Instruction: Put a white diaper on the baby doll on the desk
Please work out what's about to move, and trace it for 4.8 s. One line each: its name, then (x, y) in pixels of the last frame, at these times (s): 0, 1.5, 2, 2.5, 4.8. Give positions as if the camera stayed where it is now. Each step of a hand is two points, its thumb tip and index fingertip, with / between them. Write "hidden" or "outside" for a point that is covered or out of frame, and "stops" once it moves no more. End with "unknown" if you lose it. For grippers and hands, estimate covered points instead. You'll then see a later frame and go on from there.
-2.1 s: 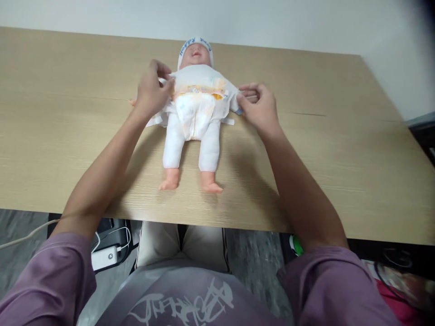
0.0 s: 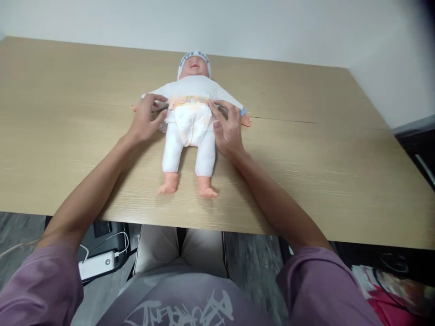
left hand: (173, 110)/(169, 102) (177, 91)/(167, 108) (177, 93)/(172, 101) (177, 97)/(172, 99) (188, 145)/(180, 138)
right hand: (213, 121)/(206, 102) (169, 112)/(181, 108) (176, 98)/(186, 107) (194, 97)/(189, 96) (200, 144)/(205, 146)

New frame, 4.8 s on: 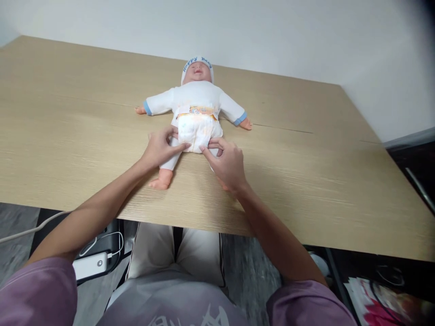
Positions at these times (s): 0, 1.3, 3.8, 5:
baby doll in white outfit and blue hat: (196, 112) (196, 112) (195, 112) (214, 307)
white diaper with orange print: (196, 129) (194, 128) (194, 128) outside
left hand: (189, 145)/(182, 138) (186, 129)/(181, 135) unknown
right hand: (201, 146)/(206, 147) (203, 143)/(208, 143) (230, 113)/(236, 100) (245, 266)/(234, 247)

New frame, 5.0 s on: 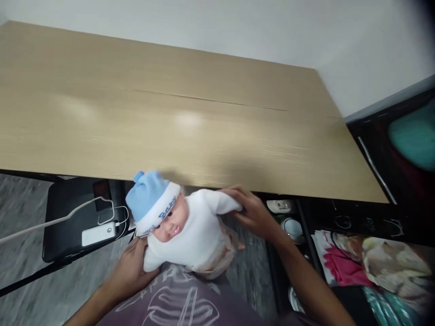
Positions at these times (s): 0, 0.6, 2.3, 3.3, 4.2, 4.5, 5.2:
baby doll in white outfit and blue hat: (204, 237) (186, 229) (187, 223) (177, 236) (178, 234) (178, 235) (173, 244)
white diaper with orange print: (222, 254) (203, 238) (222, 264) (199, 207) (198, 214) stops
left hand: (154, 257)/(153, 243) (156, 249)/(149, 230) (222, 239)/(222, 229) (209, 273)/(221, 253) (213, 270)/(219, 249) (211, 269)/(219, 249) (142, 238)/(137, 228)
right hand: (226, 205)/(218, 192) (206, 211)/(202, 202) (217, 252)/(221, 264) (198, 216)/(207, 199) unknown

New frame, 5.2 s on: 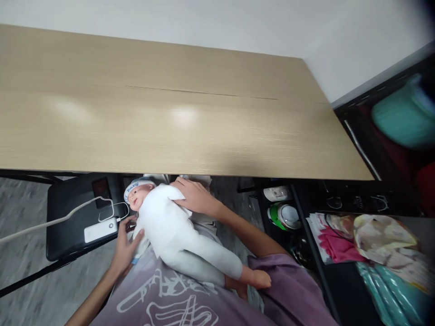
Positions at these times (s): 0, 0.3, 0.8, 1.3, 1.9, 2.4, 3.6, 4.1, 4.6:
baby doll in white outfit and blue hat: (173, 231) (175, 241) (198, 208) (192, 165) (187, 109) (187, 83) (184, 78) stops
left hand: (143, 228)/(138, 220) (145, 242)/(135, 230) (161, 197)/(156, 181) (159, 149)/(152, 140) (163, 102)/(152, 96) (166, 78)/(155, 75) (157, 87)/(146, 71) (188, 223)/(188, 218) unknown
right hand: (174, 198)/(170, 190) (179, 206)/(172, 189) (224, 187)/(226, 174) (218, 151)/(222, 144) (208, 103)/(216, 102) (207, 82)/(213, 80) (217, 90)/(224, 78) (217, 192)/(215, 190) unknown

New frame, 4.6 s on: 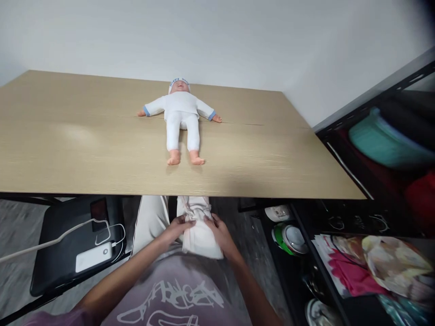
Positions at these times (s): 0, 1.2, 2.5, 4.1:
white diaper with orange print: hidden (184, 211) (181, 189) (181, 141)

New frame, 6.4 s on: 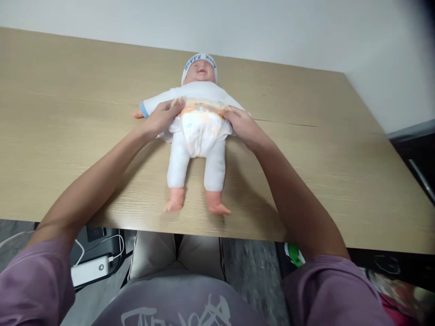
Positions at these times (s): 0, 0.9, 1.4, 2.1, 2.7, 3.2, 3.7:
white diaper with orange print: (200, 129) (196, 142) (196, 144) (199, 141) (190, 142) (192, 144) (190, 141)
left hand: (189, 97)/(181, 114) (227, 141)/(220, 124) (225, 143)/(221, 122) (181, 116)/(172, 104) (156, 130)/(146, 141) (183, 105)/(176, 113) unknown
right hand: (219, 107)/(217, 118) (227, 143)/(236, 146) (220, 121)/(231, 132) (234, 127)/(217, 120) (172, 131)/(173, 108) (178, 116)/(174, 101) (199, 110)/(192, 103)

